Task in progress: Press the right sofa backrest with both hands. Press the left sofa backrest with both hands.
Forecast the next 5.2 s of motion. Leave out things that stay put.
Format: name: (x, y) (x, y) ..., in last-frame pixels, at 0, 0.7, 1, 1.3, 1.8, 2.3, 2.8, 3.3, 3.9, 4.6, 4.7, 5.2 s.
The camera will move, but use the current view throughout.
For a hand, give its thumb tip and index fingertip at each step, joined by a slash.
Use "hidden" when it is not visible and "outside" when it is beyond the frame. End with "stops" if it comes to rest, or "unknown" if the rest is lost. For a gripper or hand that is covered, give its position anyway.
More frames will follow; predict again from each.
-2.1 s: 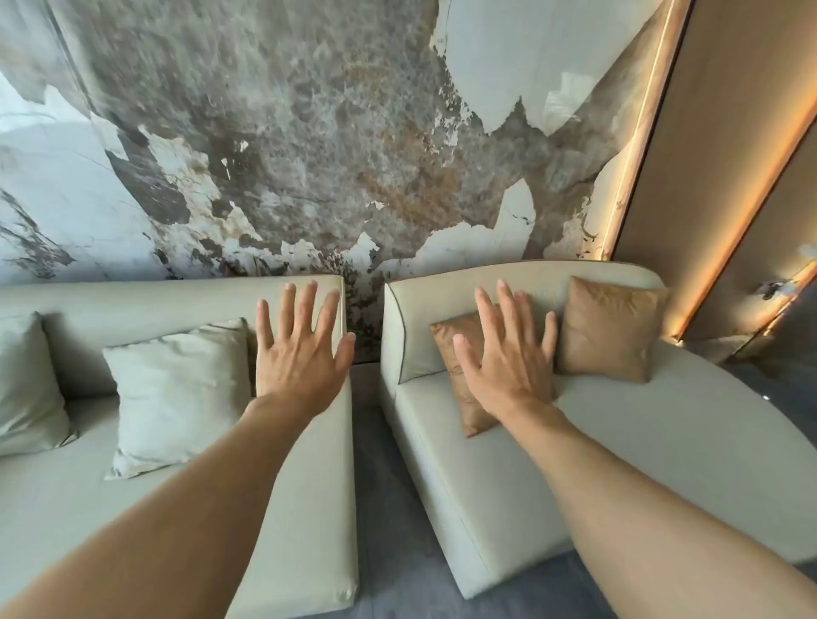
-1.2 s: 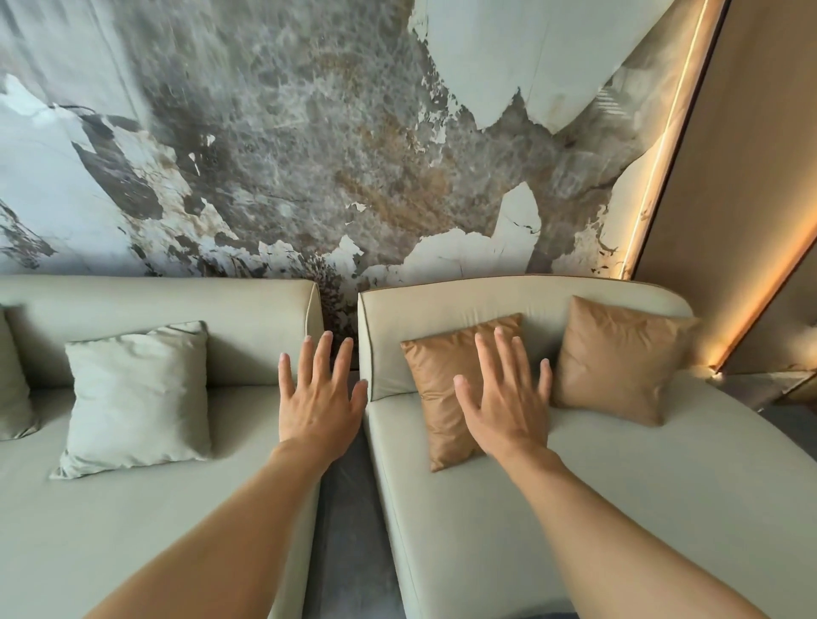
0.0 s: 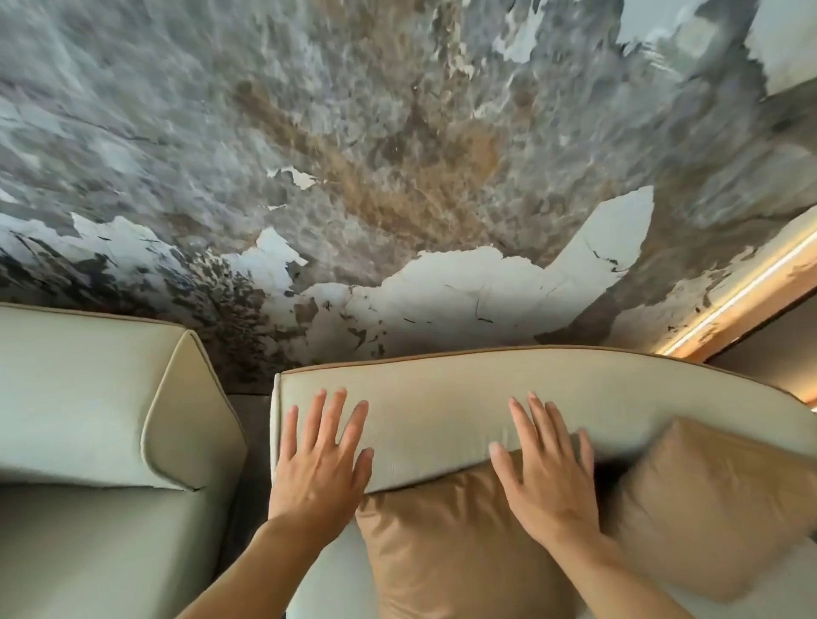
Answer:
cream leather chaise sofa with rounded end: (562, 549) (509, 486) (506, 479) (503, 466) (502, 443) (503, 427) (501, 413) (502, 423) (457, 416) stops
left hand: (368, 446)/(356, 407) (372, 408)/(354, 375) (373, 395)/(355, 363) (375, 373)/(357, 344) (379, 344)/(363, 317) (382, 323)/(368, 299) (387, 305)/(376, 282) (387, 303)/(376, 282) (363, 327)/(361, 292) (169, 425)/(164, 354) (126, 440)/(119, 362) outside
right hand: (497, 438)/(514, 391) (487, 394)/(499, 363) (486, 386)/(500, 357) (485, 369)/(498, 343) (485, 348)/(499, 324) (484, 335)/(499, 312) (485, 318)/(500, 299) (484, 318)/(499, 299) (447, 342)/(471, 323) (285, 402)/(322, 349) (255, 413)/(295, 356) (15, 449)/(96, 374)

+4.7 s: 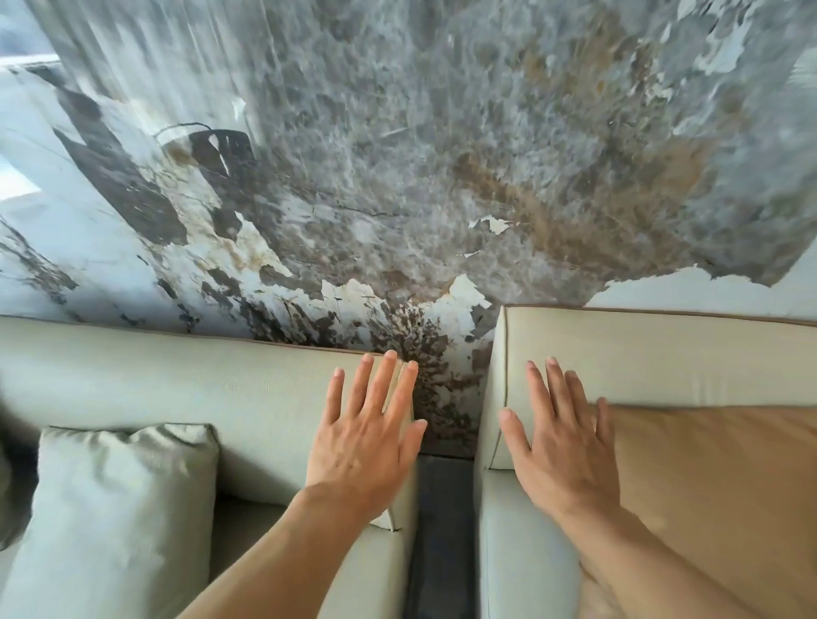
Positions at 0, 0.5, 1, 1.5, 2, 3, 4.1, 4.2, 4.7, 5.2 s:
cream leather sofa with curved armrest: (179, 491) (179, 491) (179, 491) (179, 491) (239, 474) (249, 459) (261, 447) (261, 447) (266, 450) (181, 473)
left hand: (420, 417)/(409, 355) (220, 429)/(223, 360) (139, 418)/(161, 366) (232, 382)/(242, 350) (242, 377)/(247, 351) (257, 351)/(259, 327) (271, 331)/(270, 309) (271, 331)/(271, 310) (273, 335)/(272, 313) (224, 374)/(230, 344)
right hand: (509, 408)/(533, 360) (350, 416)/(390, 366) (238, 415)/(283, 368) (302, 392)/(336, 363) (313, 388)/(343, 361) (326, 358)/(352, 334) (336, 332)/(359, 310) (337, 331)/(359, 309) (337, 332)/(361, 311) (307, 364)/(340, 345)

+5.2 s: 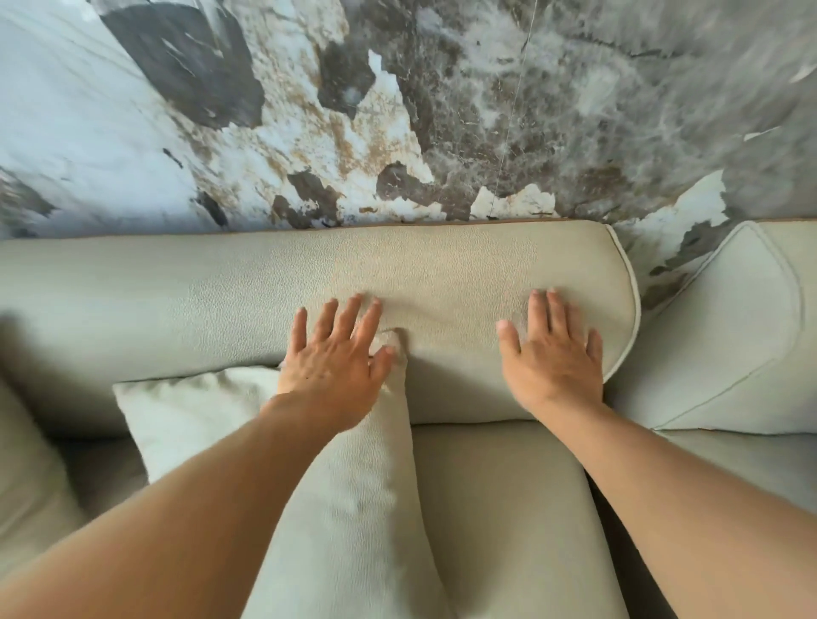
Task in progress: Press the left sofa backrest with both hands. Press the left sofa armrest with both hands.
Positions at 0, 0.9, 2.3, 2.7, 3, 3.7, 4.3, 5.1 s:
cream leather sofa with curved armrest: (268, 434) (268, 434) (268, 434) (268, 434) (260, 450) (258, 436) (251, 424) (233, 441)
left hand: (387, 343)/(375, 294) outside outside outside outside outside outside outside
right hand: (507, 320)/(539, 288) outside outside outside outside outside outside outside

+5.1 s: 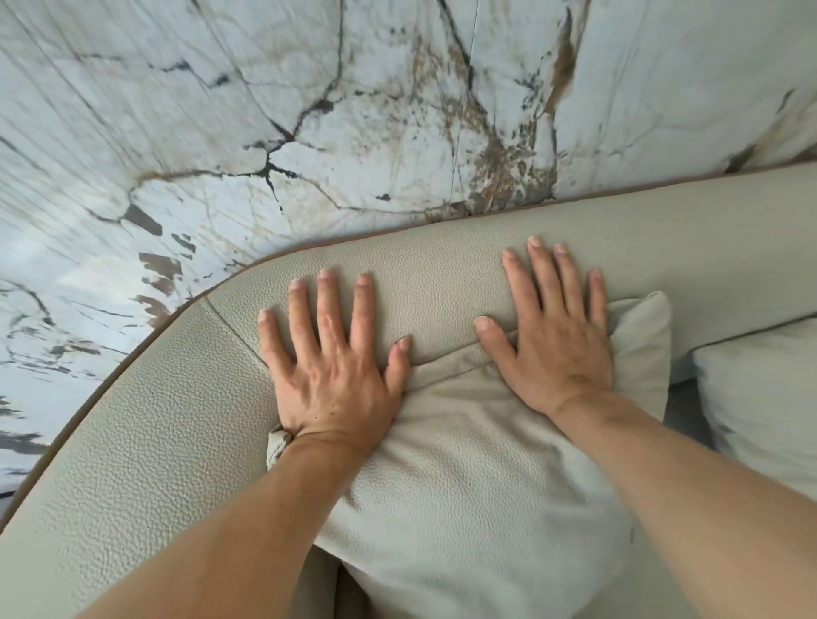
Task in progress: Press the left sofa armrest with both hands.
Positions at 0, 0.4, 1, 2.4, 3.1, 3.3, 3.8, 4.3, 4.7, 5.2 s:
cream leather sofa with curved armrest: (606, 428) (634, 487) (634, 487) (634, 487) outside outside outside outside outside outside
left hand: (398, 336)/(355, 280) (398, 354)/(365, 290) (420, 511)/(458, 420) outside outside outside outside outside outside outside
right hand: (484, 317)/(515, 250) (518, 377)/(559, 317) outside/(749, 618) outside outside outside outside outside outside outside

